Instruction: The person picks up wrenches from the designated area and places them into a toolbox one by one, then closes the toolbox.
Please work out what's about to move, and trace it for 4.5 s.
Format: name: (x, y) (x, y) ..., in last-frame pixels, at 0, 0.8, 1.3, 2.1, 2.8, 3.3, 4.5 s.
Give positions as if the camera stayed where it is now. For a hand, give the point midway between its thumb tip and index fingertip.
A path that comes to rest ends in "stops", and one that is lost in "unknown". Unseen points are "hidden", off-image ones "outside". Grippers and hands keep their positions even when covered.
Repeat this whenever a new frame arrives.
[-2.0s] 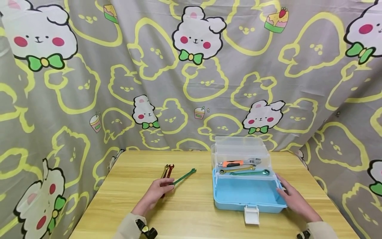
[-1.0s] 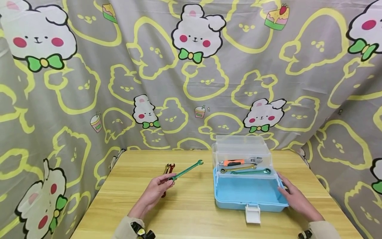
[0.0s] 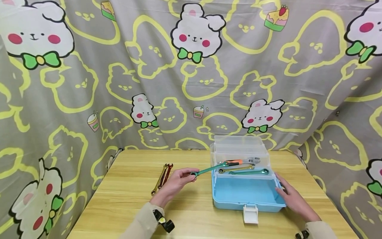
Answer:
green wrench: (210, 169) (225, 168) (231, 167) (236, 167) stops
left hand: (197, 175) (213, 170) (217, 169) (221, 166) (224, 167) (224, 168) (183, 175)

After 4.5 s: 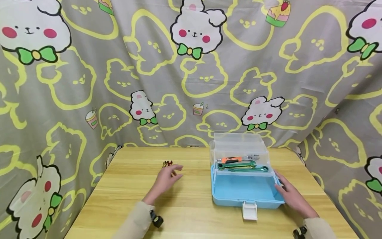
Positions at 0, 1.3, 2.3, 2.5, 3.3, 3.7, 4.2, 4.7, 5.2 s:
gold wrench: hidden (160, 176) (158, 175) (158, 175) (158, 173) (157, 167) (160, 164) (162, 164) (179, 160)
left hand: (183, 172) (156, 185) (152, 185) (151, 184) (151, 183) (148, 179) (150, 177) (152, 177) (168, 171)

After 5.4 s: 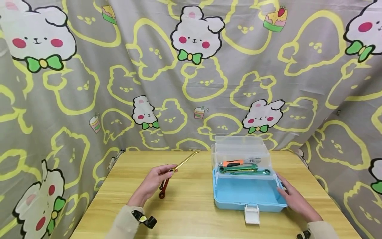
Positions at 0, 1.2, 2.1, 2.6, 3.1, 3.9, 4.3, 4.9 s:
gold wrench: (185, 161) (211, 151) (222, 153) (222, 153) (225, 151) (233, 152) (236, 152) (237, 153)
left hand: (175, 170) (200, 158) (210, 156) (209, 154) (213, 150) (221, 151) stops

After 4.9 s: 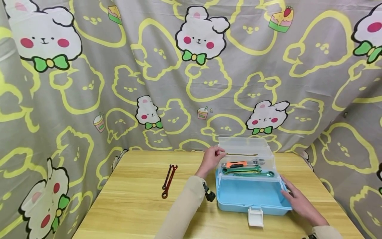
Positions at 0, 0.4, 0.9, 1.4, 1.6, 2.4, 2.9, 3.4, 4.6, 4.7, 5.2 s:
dark purple wrench: (167, 177) (167, 177) (167, 177) (167, 177) (168, 176) (165, 172) (165, 170) (165, 162) (189, 151) (192, 151) (205, 148)
left hand: (227, 154) (221, 154) (175, 173) (165, 185) (165, 185) (159, 179) (157, 177) (155, 171) (178, 158) (181, 157) (196, 153)

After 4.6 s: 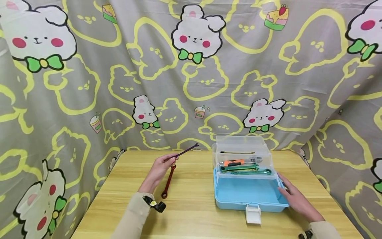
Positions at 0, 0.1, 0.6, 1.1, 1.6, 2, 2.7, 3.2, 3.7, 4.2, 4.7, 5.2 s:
dark purple wrench: (187, 151) (189, 150) (203, 147) (214, 149) (215, 149) (219, 148) (227, 149) (231, 148) (233, 151) stops
left hand: (176, 157) (178, 156) (193, 152) (204, 150) (204, 147) (207, 146) (215, 147) (217, 147) (218, 147) (206, 152) (174, 173) (169, 192)

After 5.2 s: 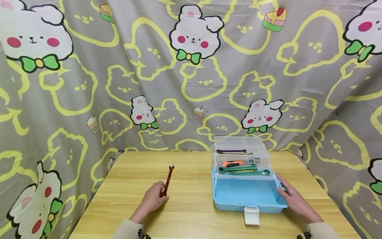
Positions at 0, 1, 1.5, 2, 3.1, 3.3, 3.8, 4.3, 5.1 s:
red wrench: (168, 181) (168, 177) (170, 174) (171, 171) (189, 154) (195, 153) (207, 151) (213, 148) (219, 144)
left hand: (167, 194) (161, 185) (160, 179) (159, 176) (173, 159) (180, 157) (193, 153) (201, 150) (209, 144)

